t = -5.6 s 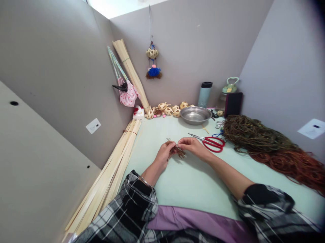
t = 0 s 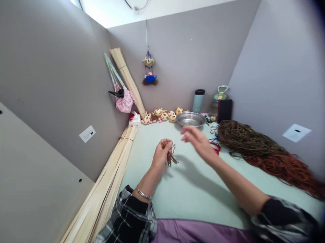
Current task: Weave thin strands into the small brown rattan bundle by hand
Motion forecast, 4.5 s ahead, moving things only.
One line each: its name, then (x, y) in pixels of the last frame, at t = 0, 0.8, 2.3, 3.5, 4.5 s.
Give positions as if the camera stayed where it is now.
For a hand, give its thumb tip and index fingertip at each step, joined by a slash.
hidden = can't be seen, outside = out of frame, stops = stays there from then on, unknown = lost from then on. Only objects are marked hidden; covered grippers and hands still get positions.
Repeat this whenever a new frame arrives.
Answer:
small brown rattan bundle: (170, 153) (177, 159) stops
left hand: (173, 142)/(171, 143) (181, 152)/(178, 152) stops
right hand: (182, 136)/(180, 132) (177, 146)/(178, 149) (177, 148)/(182, 156) (178, 154)/(178, 154) (178, 154)/(178, 154)

